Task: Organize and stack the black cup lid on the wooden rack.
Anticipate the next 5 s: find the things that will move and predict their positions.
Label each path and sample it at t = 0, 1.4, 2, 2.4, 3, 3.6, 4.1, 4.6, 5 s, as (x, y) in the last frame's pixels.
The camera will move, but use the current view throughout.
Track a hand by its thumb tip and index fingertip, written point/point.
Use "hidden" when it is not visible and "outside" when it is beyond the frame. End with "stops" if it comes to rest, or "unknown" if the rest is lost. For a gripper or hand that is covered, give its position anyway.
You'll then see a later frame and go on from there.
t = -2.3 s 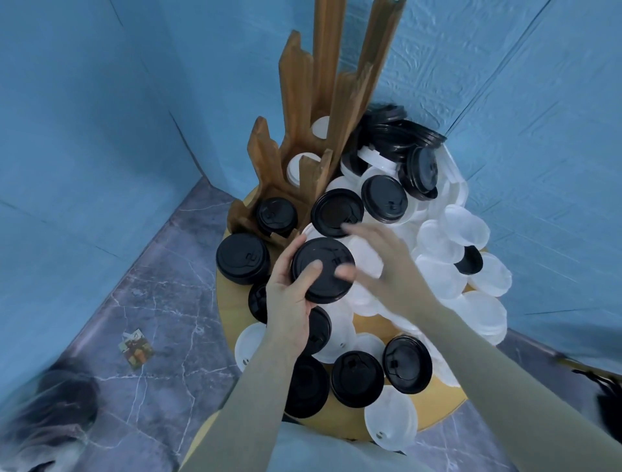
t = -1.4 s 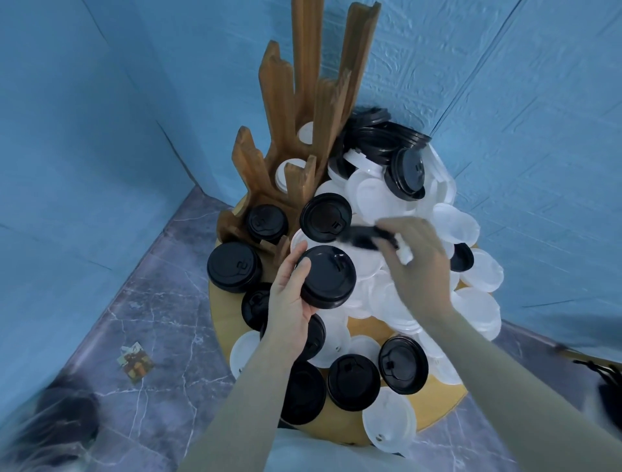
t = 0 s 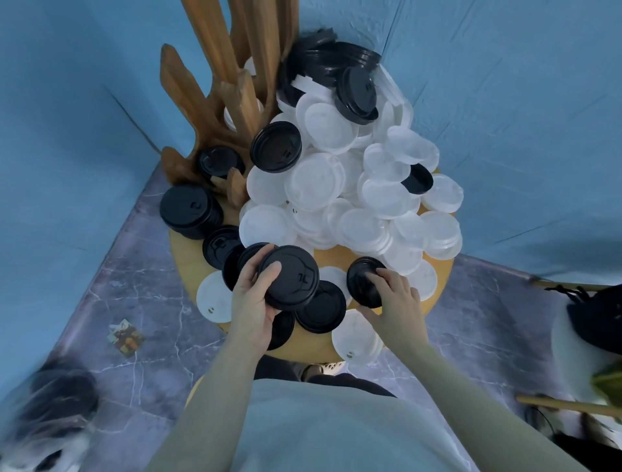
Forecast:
stack of black cup lids: (288, 277) (298, 267) (257, 273) (268, 267) (270, 263) (197, 262) (192, 267) (217, 260) (211, 265)
black cup lid: (367, 281) (299, 265) (257, 272) (266, 266) hidden hidden hidden hidden hidden
black cup lid: (321, 307) (321, 307) (315, 297) (315, 251) (271, 262) (198, 261) (193, 266) hidden hidden
black cup lid: (253, 265) (253, 265) hidden hidden hidden (263, 266) (264, 260) (223, 257) (211, 264)
left hand: (280, 264)/(275, 246) (301, 258)/(289, 236) (256, 264)/(238, 244) (260, 254)/(254, 235) (245, 251)/(255, 231) (191, 264)/(171, 243) (184, 265)/(168, 247) (179, 249)/(201, 236) (199, 265)/(189, 244)
right hand: (360, 308)/(368, 279) (337, 257)/(329, 249) (322, 326)/(316, 271) (334, 226)/(307, 253) (290, 248)/(295, 246) (282, 293)/(269, 252) (273, 283)/(258, 235) (221, 285)/(227, 227) (241, 293)/(245, 242)

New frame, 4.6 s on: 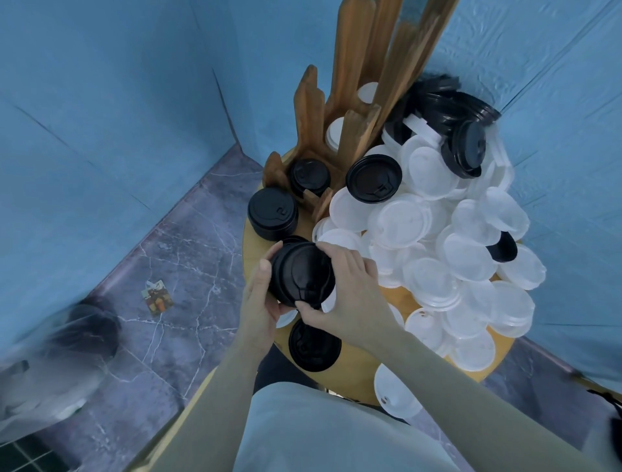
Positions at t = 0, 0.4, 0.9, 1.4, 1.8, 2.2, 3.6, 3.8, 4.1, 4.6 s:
stack of black cup lids: (297, 275) (288, 277) (258, 308) (292, 301) (306, 279) (315, 286) (254, 295) (240, 293) (238, 291) (280, 276)
black cup lid: (304, 274) (288, 276) (259, 307) (292, 300) (307, 279) (316, 285) hidden hidden hidden hidden
black cup lid: (314, 345) (314, 345) (315, 339) (372, 307) (406, 310) (385, 322) (256, 294) (243, 293) (241, 291) hidden
black cup lid: (307, 293) (307, 293) (307, 293) hidden hidden hidden (307, 289) (306, 289) (306, 286) (281, 273)
white cup lid: hidden hidden hidden (357, 315) (394, 315) (393, 324) stops
left hand: (270, 256)/(284, 244) (279, 274)/(273, 250) (248, 306)/(240, 281) (285, 297)/(275, 271) (308, 269)/(289, 249) (311, 279)/(299, 256) (249, 292)/(240, 271) (233, 289)/(223, 268) (232, 287)/(222, 267) (248, 255)/(257, 251)
right hand: (298, 302)/(314, 246) (311, 314)/(325, 264) (337, 358)/(331, 358) (377, 331)/(385, 328) (408, 334)/(421, 335) (389, 358)/(400, 350) (307, 308)/(310, 296) (292, 308)/(304, 295) (304, 314)/(311, 312) (313, 275)/(312, 275)

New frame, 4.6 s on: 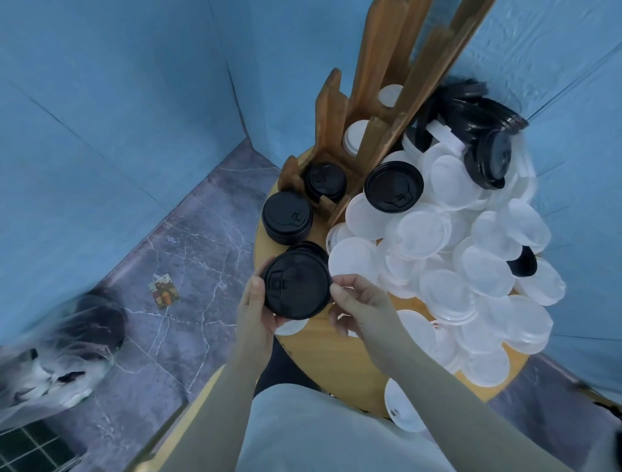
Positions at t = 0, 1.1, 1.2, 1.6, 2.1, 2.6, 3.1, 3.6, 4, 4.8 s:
stack of black cup lids: (295, 286) (291, 208) stops
black cup lid: (297, 284) (290, 205) stops
black cup lid: (308, 255) (308, 255) (308, 255) (308, 255) (308, 255) (305, 264) (305, 274) (335, 232) (332, 235) (367, 210)
black cup lid: (394, 187) (394, 187) (394, 187) (394, 187) (394, 187) (394, 187) (394, 187) (394, 187) (393, 188) (437, 210)
left hand: (266, 266)/(271, 257) (276, 179)/(267, 184) (276, 186)/(271, 189) (283, 177)/(282, 197) (260, 185)/(267, 189) (292, 264)/(290, 255) (284, 260)/(290, 250) (327, 243)/(318, 239) (322, 232)/(319, 225) (363, 206)/(358, 192)
right hand: (329, 287)/(328, 286) (301, 207)/(318, 199) (301, 209)/(316, 199) (305, 207)/(306, 202) (305, 230)/(310, 211) (311, 298)/(304, 282) (294, 303)/(304, 278) (369, 232)/(372, 224) (386, 233)/(391, 210) (464, 230)/(450, 231)

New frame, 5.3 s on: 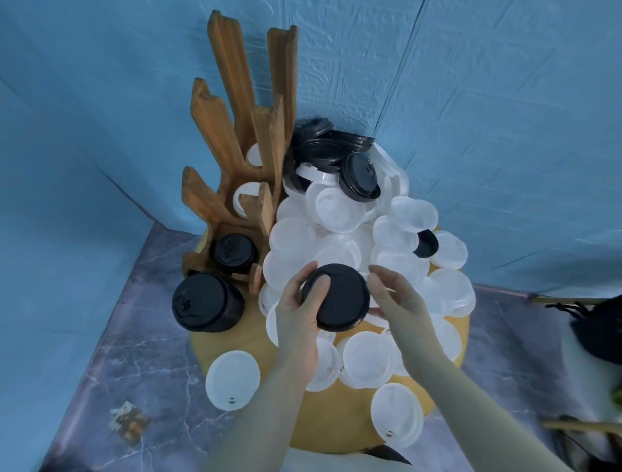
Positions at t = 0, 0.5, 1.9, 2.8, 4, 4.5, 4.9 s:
black cup lid: (333, 299) (384, 310) (369, 294) (323, 259) (309, 241) (303, 252) (309, 256)
black cup lid: (336, 297) (384, 306) (367, 291) hidden hidden hidden hidden
black cup lid: (426, 244) (426, 244) (452, 260) (324, 258) hidden hidden hidden
black cup lid: (360, 175) (360, 175) (360, 175) (360, 175) (315, 250) (309, 258) hidden
black cup lid: hidden hidden hidden hidden (352, 176) (358, 187) (325, 239)
left hand: (331, 276)/(317, 262) (388, 313)/(363, 276) (361, 284)/(345, 262) (325, 262)/(305, 231) (309, 243)/(295, 217) (302, 250)/(286, 226) (295, 239)/(289, 227)
right hand: (366, 279)/(365, 272) (421, 284)/(415, 275) (474, 270)/(473, 267) (354, 226)/(353, 212) (323, 241)/(316, 195) (365, 196)/(364, 194) (355, 227)/(342, 226)

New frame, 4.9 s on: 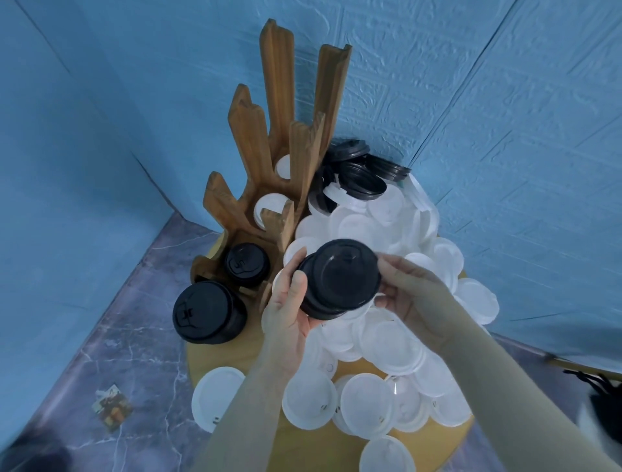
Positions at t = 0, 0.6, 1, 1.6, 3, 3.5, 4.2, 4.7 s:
black cup lid: (324, 288) (325, 295) (313, 290) (303, 293) (345, 261) (341, 239) (345, 244) (354, 237)
black cup lid: (345, 273) (326, 294) (312, 288) (301, 291) hidden hidden hidden hidden
black cup lid: (387, 166) (387, 166) (387, 166) (355, 167) (347, 259) (342, 237) hidden hidden
black cup lid: (362, 181) (362, 181) (362, 181) (362, 181) (362, 181) (359, 183) (358, 235) (355, 233)
left hand: (312, 268)/(307, 250) (324, 287)/(313, 261) (313, 284)/(303, 255) (294, 283)/(291, 255) (340, 254)/(330, 226) (340, 231)/(327, 209) (329, 227)/(327, 210) (349, 223)/(342, 209)
right hand: (379, 265)/(364, 261) (351, 282)/(345, 266) (355, 225)/(356, 216) (377, 173)/(369, 169) (373, 243)/(361, 232) (365, 205)/(364, 192) (386, 224)/(376, 219) (374, 227)/(370, 214)

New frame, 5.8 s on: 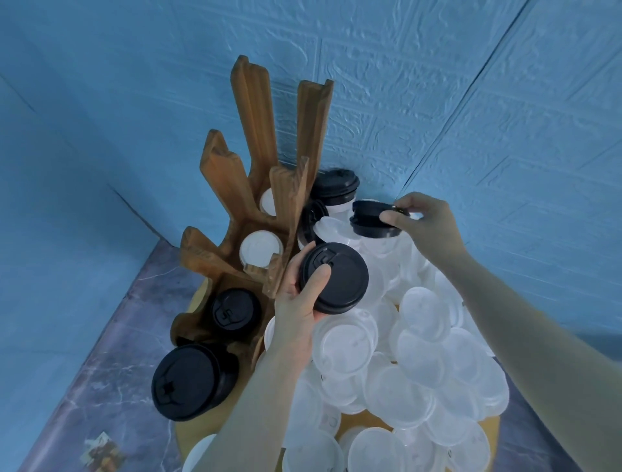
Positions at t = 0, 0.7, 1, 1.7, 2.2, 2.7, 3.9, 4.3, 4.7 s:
black cup lid: (332, 279) (349, 291) (348, 303) (338, 312) (346, 318) (339, 320) (295, 454) (304, 449) (353, 420)
black cup lid: (377, 218) (351, 288) (351, 301) (341, 310) hidden hidden hidden hidden hidden
black cup lid: hidden (387, 251) (387, 251) (384, 253) (368, 306) (374, 419) outside outside (366, 452)
left hand: (331, 269)/(320, 246) (340, 271)/(333, 255) (341, 285)/(334, 269) (336, 299)/(324, 275) (324, 290)/(326, 277) (329, 297)/(322, 284) (274, 447)/(270, 410) (284, 441)/(277, 405) (331, 409)/(324, 371)
right hand: (381, 214)/(392, 215) (390, 257)/(382, 270) (378, 287)/(368, 274) (386, 271)/(388, 266) (405, 301)/(386, 297) (368, 336)/(367, 294) outside (440, 461)/(428, 451) (409, 397)/(401, 393)

